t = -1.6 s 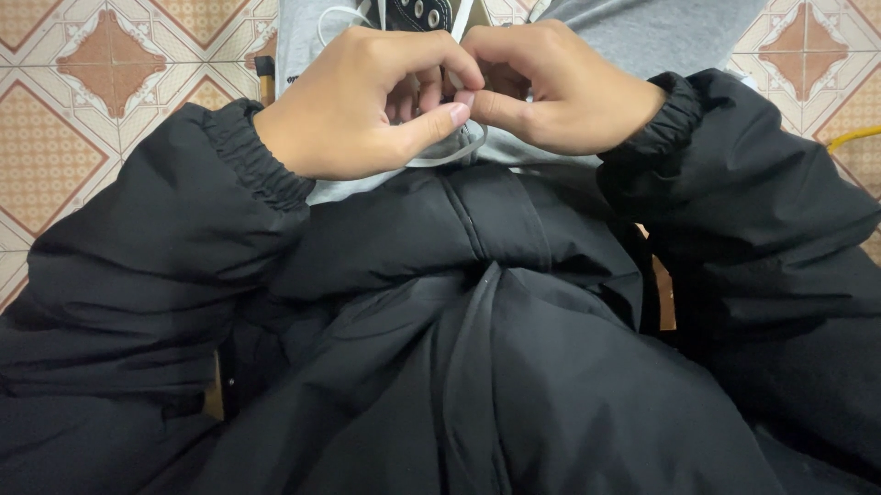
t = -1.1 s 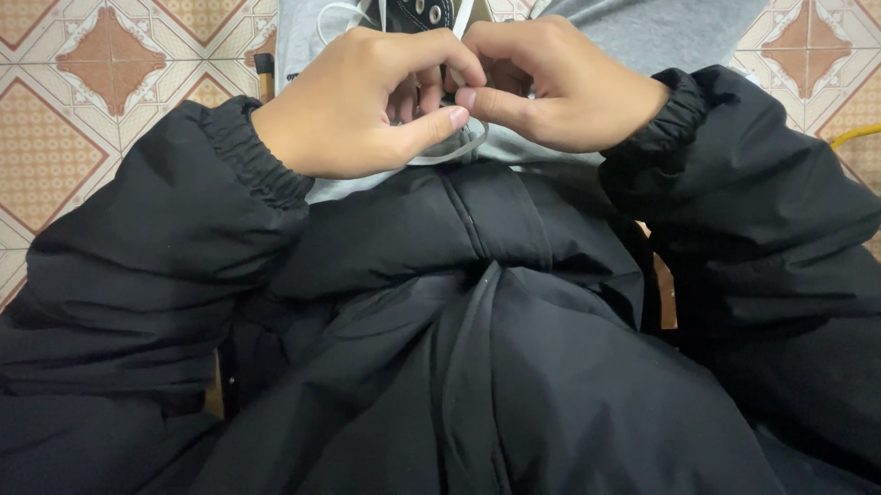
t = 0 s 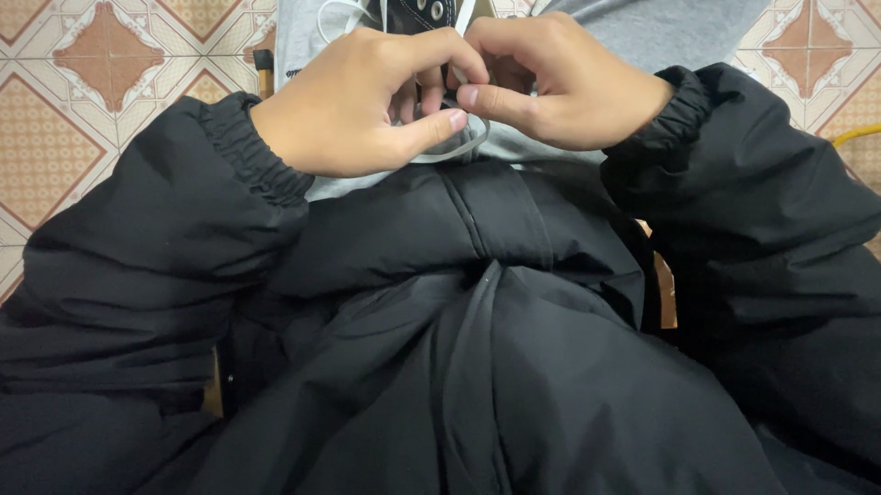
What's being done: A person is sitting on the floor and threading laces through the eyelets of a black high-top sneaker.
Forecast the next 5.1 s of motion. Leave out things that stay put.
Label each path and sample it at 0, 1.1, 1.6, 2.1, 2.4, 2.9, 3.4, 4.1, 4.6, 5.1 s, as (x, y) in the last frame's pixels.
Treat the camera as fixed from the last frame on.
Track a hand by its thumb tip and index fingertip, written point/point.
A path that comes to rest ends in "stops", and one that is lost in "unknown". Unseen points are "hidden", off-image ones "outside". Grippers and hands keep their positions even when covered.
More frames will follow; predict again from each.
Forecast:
black high-top sneaker: (429, 16) (429, 17) (429, 18) (429, 19) (429, 21) (428, 17) (452, 17) (443, 43) (439, 34) (435, 29)
left hand: (448, 122)/(471, 94) (448, 129)/(473, 96) (446, 130)/(472, 97) (446, 130)/(472, 97) (441, 138)/(475, 95) (451, 124)/(476, 81) (430, 81)/(440, 66) (431, 98)/(444, 27) (424, 91)/(429, 16) (406, 68)/(376, 13)
right hand: (466, 99)/(464, 89) (468, 99)/(467, 89) (468, 98)/(466, 88) (467, 97)/(469, 89) (469, 96)/(475, 91) (469, 95)/(466, 88) (469, 78)/(473, 91) (470, 85)/(472, 90) stops

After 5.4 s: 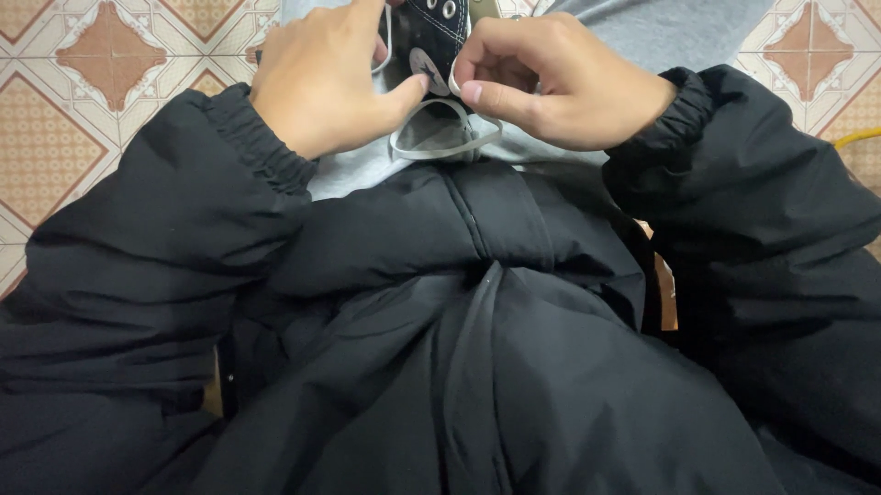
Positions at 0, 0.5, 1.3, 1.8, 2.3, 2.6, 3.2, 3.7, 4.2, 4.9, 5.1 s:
white shoelace: (465, 140) (465, 141) (469, 141) (471, 140) (473, 134) (456, 89) (464, 65) (458, 68) (453, 72) stops
left hand: (408, 79)/(384, 20) (413, 98)/outside (413, 80)/outside (458, 94)/outside (450, 91)/outside (440, 85)/outside (416, 6)/(390, 14) (391, 21)/(370, 24) (397, 36)/(370, 11) (413, 52)/(376, 23) (409, 53)/(379, 27)

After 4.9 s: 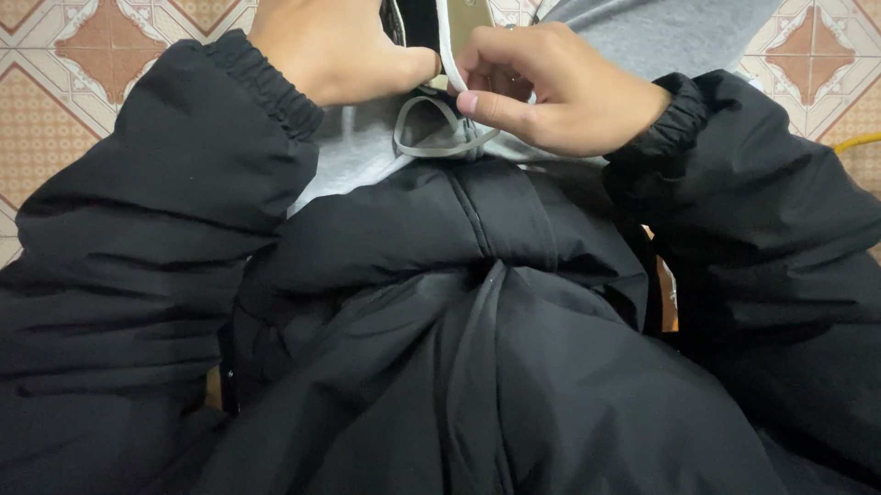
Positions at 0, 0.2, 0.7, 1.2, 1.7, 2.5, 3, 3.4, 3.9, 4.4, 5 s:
white shoelace: (453, 74) (453, 74) (448, 87) (447, 93) (448, 95) (449, 96) (449, 95) (459, 106) stops
left hand: (417, 53)/(381, 25) (413, 54)/(383, 28) (412, 46)/(381, 24) (408, 38)/(388, 14) (418, 28)/(386, 18) (416, 27)/(383, 26) (416, 33)/(393, 19) (419, 29)/(393, 17) (416, 31)/(400, 14) (420, 29)/(393, 25) (423, 28)/(385, 31)

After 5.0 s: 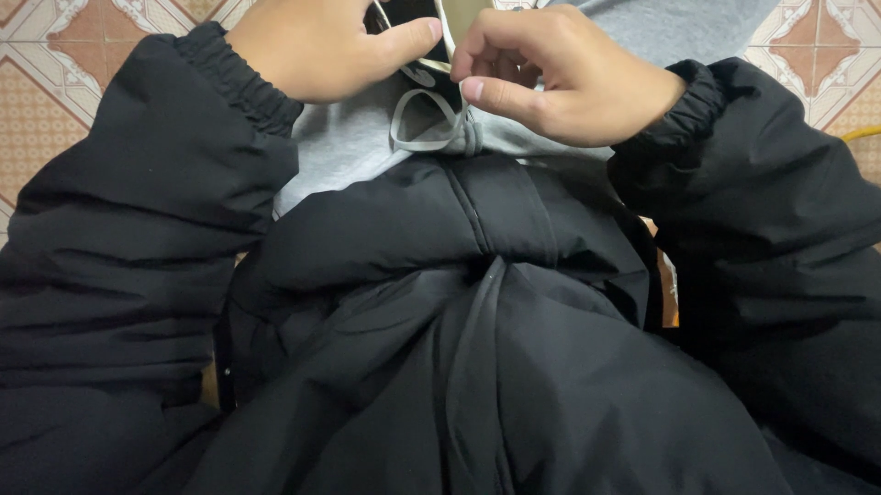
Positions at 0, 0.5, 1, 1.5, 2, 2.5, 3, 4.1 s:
white shoelace: (460, 104) (461, 105) (460, 105) (461, 104) (460, 105) (460, 104) (460, 104) (439, 75)
left hand: (421, 25)/(383, 28) (421, 24)/(379, 32) (419, 20)/(373, 33) (420, 22)/(374, 31) (419, 16)/(365, 44) (418, 16)/(364, 43) (415, 27)/(368, 42) (415, 48)/(397, 7)

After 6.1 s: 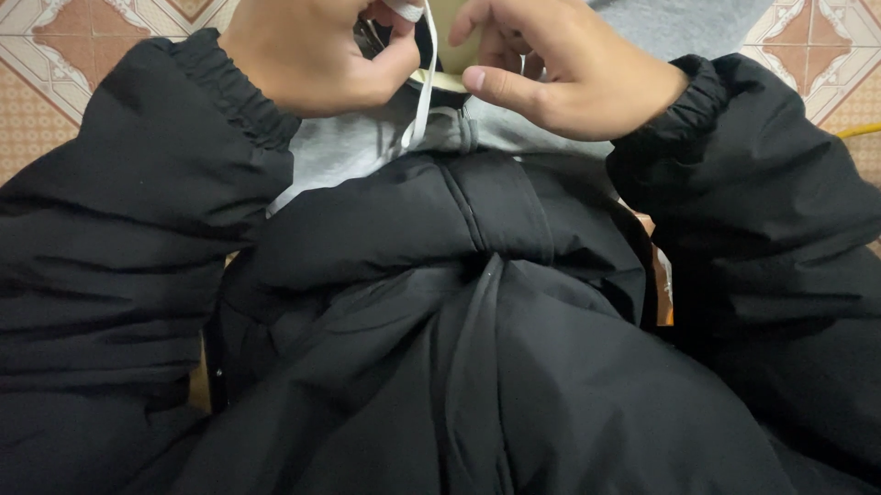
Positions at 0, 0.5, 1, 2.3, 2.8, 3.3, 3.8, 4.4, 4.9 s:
black high-top sneaker: (438, 33) (435, 34) (438, 32) (441, 33) (457, 33) (436, 21) (432, 31) (441, 33) (440, 31)
white shoelace: (429, 76) hidden hidden hidden (453, 54) (464, 63) (485, 92) (471, 105) (505, 109)
right hand: (478, 78)/(467, 44) (486, 70)/(469, 43) (484, 68)/(474, 47) (495, 64)/(486, 58) (493, 71)/(493, 67) (494, 74)/(493, 67) (496, 73)/(490, 66) (498, 65)/(497, 60) (501, 60)/(490, 54)

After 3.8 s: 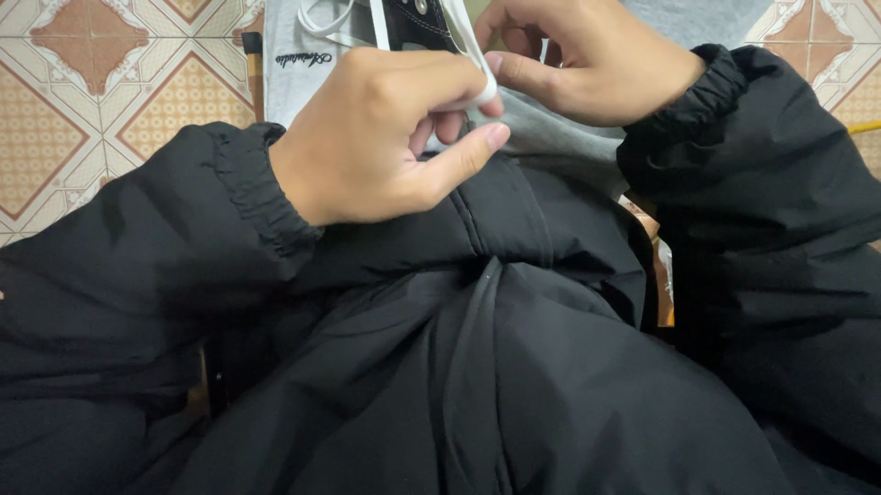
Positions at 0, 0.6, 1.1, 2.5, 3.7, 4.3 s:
white shoelace: (487, 85) (474, 99) (508, 103) (505, 119) (493, 112) (486, 104)
left hand: (493, 133)/(487, 120) (511, 162)/(455, 183) (505, 138)/(518, 148) (491, 188)/(489, 182) (473, 170)/(473, 156) (459, 165)/(460, 143)

